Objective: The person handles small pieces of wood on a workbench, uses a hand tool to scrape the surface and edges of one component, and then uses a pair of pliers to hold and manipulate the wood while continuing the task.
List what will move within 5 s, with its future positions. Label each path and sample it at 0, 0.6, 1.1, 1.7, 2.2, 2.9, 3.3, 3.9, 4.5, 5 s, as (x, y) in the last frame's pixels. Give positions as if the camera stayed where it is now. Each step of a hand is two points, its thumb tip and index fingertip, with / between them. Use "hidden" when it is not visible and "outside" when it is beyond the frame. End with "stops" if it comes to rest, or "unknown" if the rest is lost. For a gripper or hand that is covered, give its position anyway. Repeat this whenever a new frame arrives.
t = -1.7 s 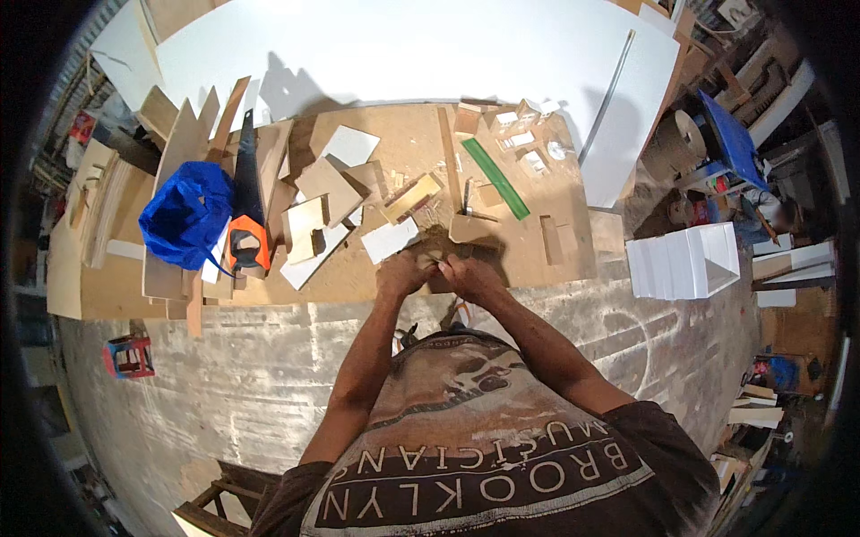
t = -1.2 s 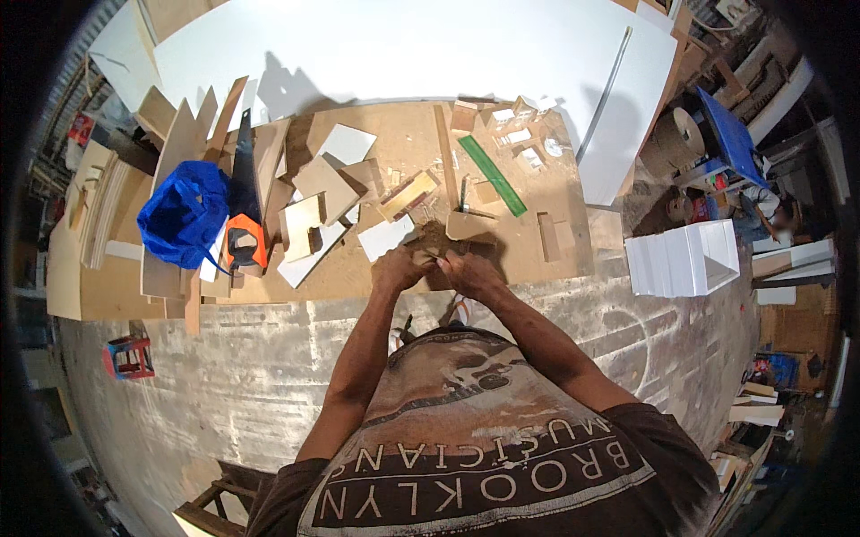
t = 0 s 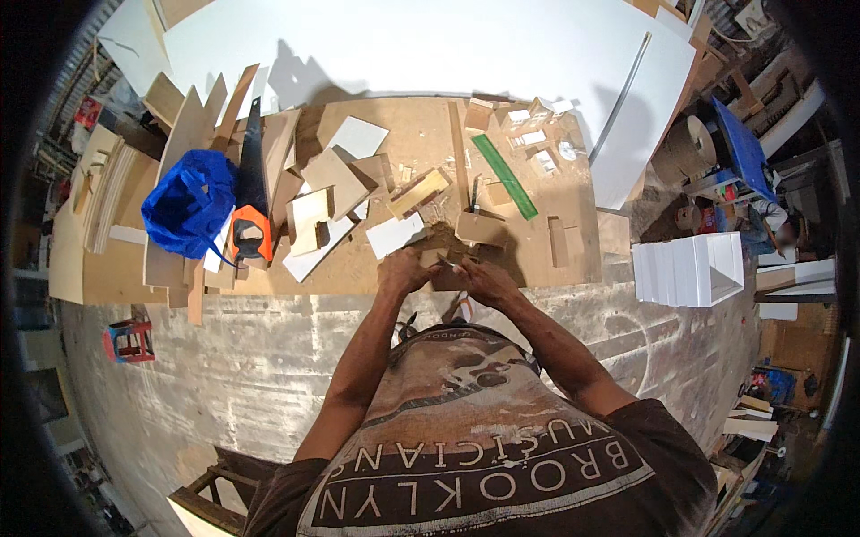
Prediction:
small tapered plywood piece: (431, 258) (434, 258) (428, 257) (431, 259) (456, 266) (454, 257) (454, 253) (450, 267) stops
red utility knife: (457, 267) (454, 262) (451, 257) (456, 258) (497, 258) (491, 256) (490, 244) (491, 245) (488, 244) (493, 250)
left hand: (444, 269)/(422, 256) (447, 268)/(424, 256) (443, 269)/(416, 262) (445, 270)/(419, 253) (453, 279)/(451, 258) (442, 274)/(440, 263) (452, 274)/(440, 256) (444, 272)/(452, 255) stops
right hand: (459, 269)/(467, 270) (455, 265)/(463, 264) (457, 265)/(461, 259) (460, 258)/(465, 257) (480, 264)/(478, 265) (474, 257)/(471, 251) (460, 257)/(466, 238) (469, 251)/(469, 239) (464, 251)/(466, 245) (472, 255)/(473, 253)

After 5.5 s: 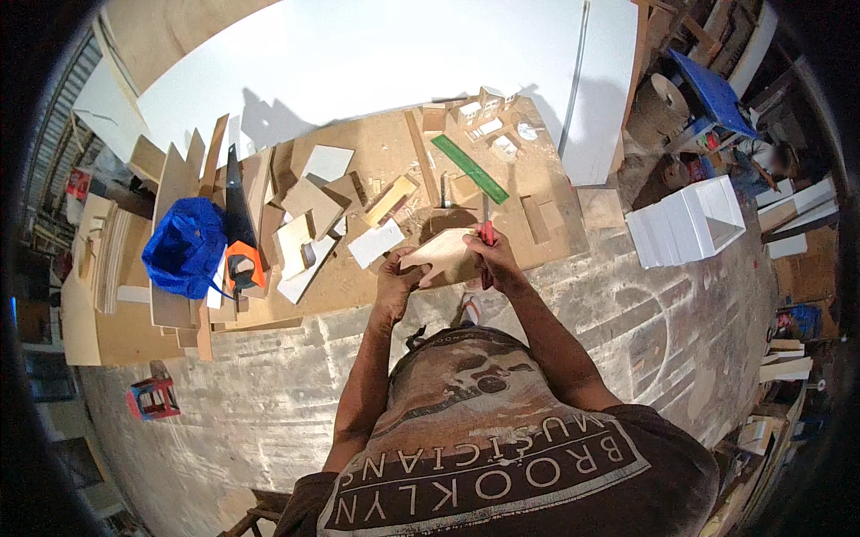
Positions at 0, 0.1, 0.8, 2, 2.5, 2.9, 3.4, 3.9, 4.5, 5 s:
small tapered plywood piece: (439, 252) (432, 251) (412, 261) (406, 270) (410, 276) (409, 275) (412, 267) (408, 266) stops
red utility knife: (486, 235) (487, 238) (447, 282) (437, 269) (444, 270) (442, 267) (439, 267) (433, 269) (430, 264) (441, 261)
left hand: (425, 266)/(419, 251) (417, 261)/(410, 247) (412, 257)/(411, 239) (417, 285)/(408, 271) (405, 271)/(407, 263) (405, 269)/(408, 263) (424, 278)/(405, 256) (419, 270)/(398, 269) stops
right hand: (467, 237)/(469, 234) (468, 244)/(472, 242) (439, 291)/(440, 290) (437, 270)/(446, 271) (441, 268)/(450, 271) (441, 270)/(450, 270) (432, 273)/(444, 273) (433, 272)/(445, 274) (429, 267)/(440, 271) (437, 262)/(443, 262)

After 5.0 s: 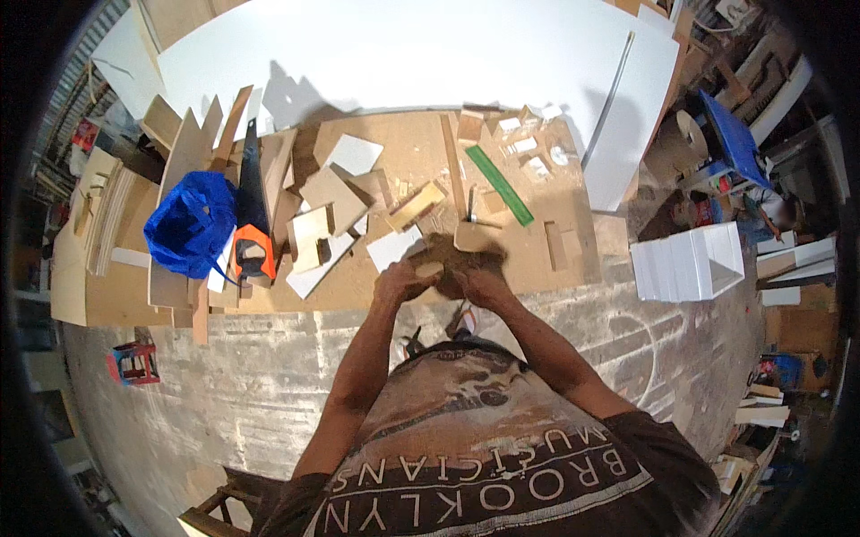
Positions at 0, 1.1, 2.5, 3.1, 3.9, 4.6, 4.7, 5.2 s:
red utility knife: (460, 274) (452, 278) (456, 275) (487, 299) (457, 274) (445, 282) (446, 281) (451, 272)
left hand: (439, 279)/(416, 269) (438, 280)/(409, 272) (436, 287)/(416, 273) (429, 299)/(415, 265) (420, 287)/(410, 278) (424, 288)/(416, 283) (425, 289)/(417, 283) (430, 298)/(423, 282)
right hand: (457, 275)/(461, 275) (452, 279)/(453, 280) (453, 275)/(456, 280) (482, 296)/(481, 308) (454, 278)/(453, 284) (443, 284)/(451, 289) (443, 283)/(452, 288) (444, 279)/(450, 276)

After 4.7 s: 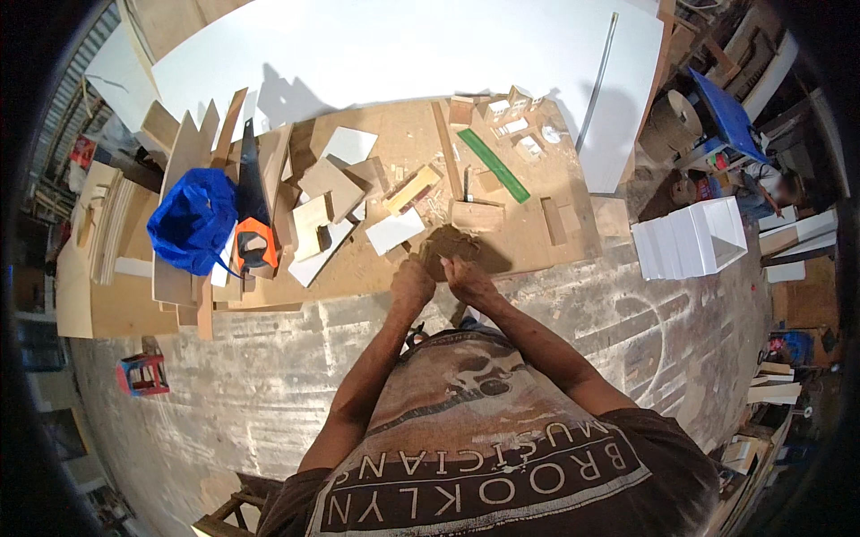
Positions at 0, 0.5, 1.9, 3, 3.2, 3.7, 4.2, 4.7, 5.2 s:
left hand: (425, 271)/(417, 265) (431, 279)/(423, 264) (435, 257)/(417, 258) (430, 268)/(417, 258) (429, 265)/(414, 258) (432, 258)/(417, 252) (429, 263)/(418, 254) stops

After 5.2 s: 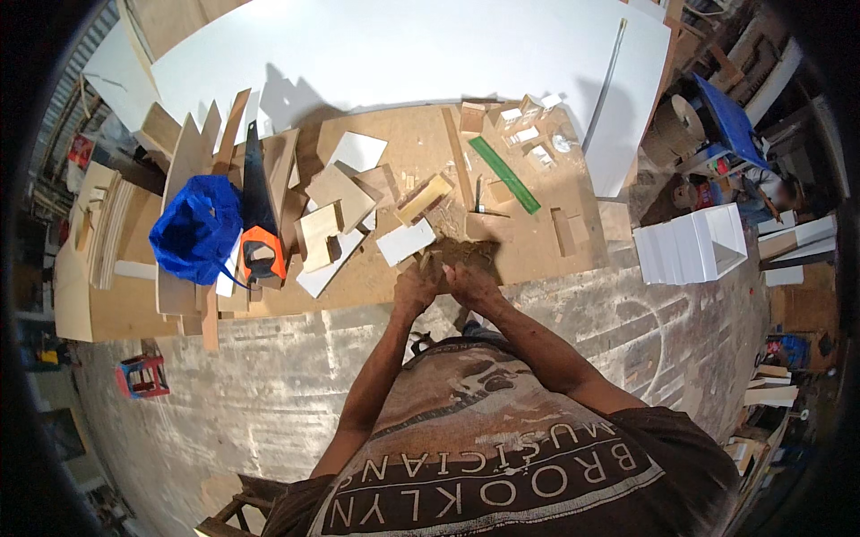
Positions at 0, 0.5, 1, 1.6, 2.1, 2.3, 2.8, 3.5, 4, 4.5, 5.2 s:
small tapered plywood piece: (429, 268) (427, 269) (432, 267) (432, 271) (432, 271) (423, 275) (430, 280) (457, 273) (461, 274) (457, 276) (449, 268)
red utility knife: (447, 268) (446, 267) (450, 265) (448, 265) (452, 260) (476, 251) (475, 252) (486, 242) (493, 244) stops
left hand: (437, 277)/(424, 272) (435, 279)/(421, 270) (440, 275)/(426, 270) (444, 273)/(425, 271) (437, 279)/(424, 265) (429, 280)/(424, 274) (429, 285)/(430, 273) (436, 266)/(460, 262) (427, 258)/(466, 259) (458, 277)/(461, 260) (450, 264)/(441, 250)
right hand: (446, 271)/(457, 277) (443, 273)/(448, 271) (447, 264)/(459, 278) (446, 266)/(456, 274) (450, 260)/(458, 269) (466, 258)/(468, 261) (459, 262)/(459, 260) (475, 237)/(472, 242) (479, 244)/(475, 249) (480, 252)/(470, 246) (477, 253)/(469, 246)

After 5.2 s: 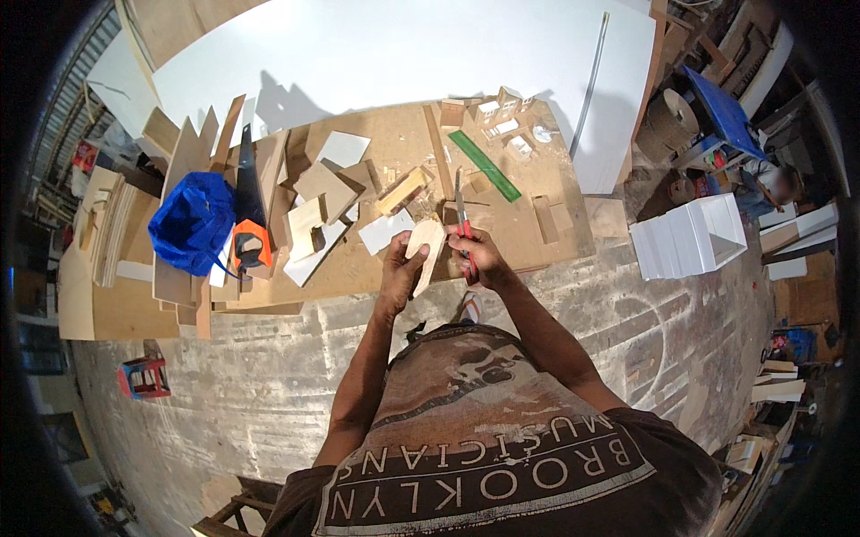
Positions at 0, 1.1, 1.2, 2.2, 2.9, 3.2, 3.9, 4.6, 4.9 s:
red utility knife: (465, 232) (447, 261) (448, 262) (444, 264) (444, 261) (446, 262) (443, 258) (448, 267) (456, 264)
left hand: (426, 248)/(418, 235) (426, 258)/(415, 269) (429, 258)/(415, 267) (423, 261)/(412, 257) (430, 257)/(409, 268) (430, 258)/(409, 267) (429, 264)/(409, 263) (424, 263)/(411, 265) (430, 258)/(418, 257)
right hand: (452, 237)/(444, 231) (447, 261)/(457, 268) (447, 262)/(458, 268) (446, 264)/(459, 271) (442, 258)/(453, 271) (447, 260)/(455, 273) (441, 258)/(453, 271) (445, 267)/(459, 275) (446, 265)/(454, 266)

